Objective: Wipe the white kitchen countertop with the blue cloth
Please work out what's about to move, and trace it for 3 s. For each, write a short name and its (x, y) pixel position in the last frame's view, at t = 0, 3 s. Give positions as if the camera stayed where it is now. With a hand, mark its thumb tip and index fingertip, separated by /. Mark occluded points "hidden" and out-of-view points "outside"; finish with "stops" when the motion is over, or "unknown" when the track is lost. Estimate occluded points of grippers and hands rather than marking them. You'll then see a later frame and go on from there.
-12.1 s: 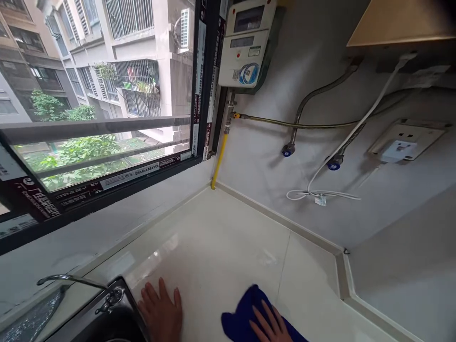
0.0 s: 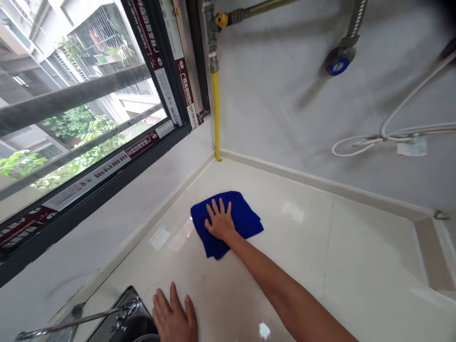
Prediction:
blue cloth: (225, 222) (368, 330)
left hand: (184, 299)/(172, 285) outside/(364, 320)
right hand: (206, 220)/(208, 205) outside

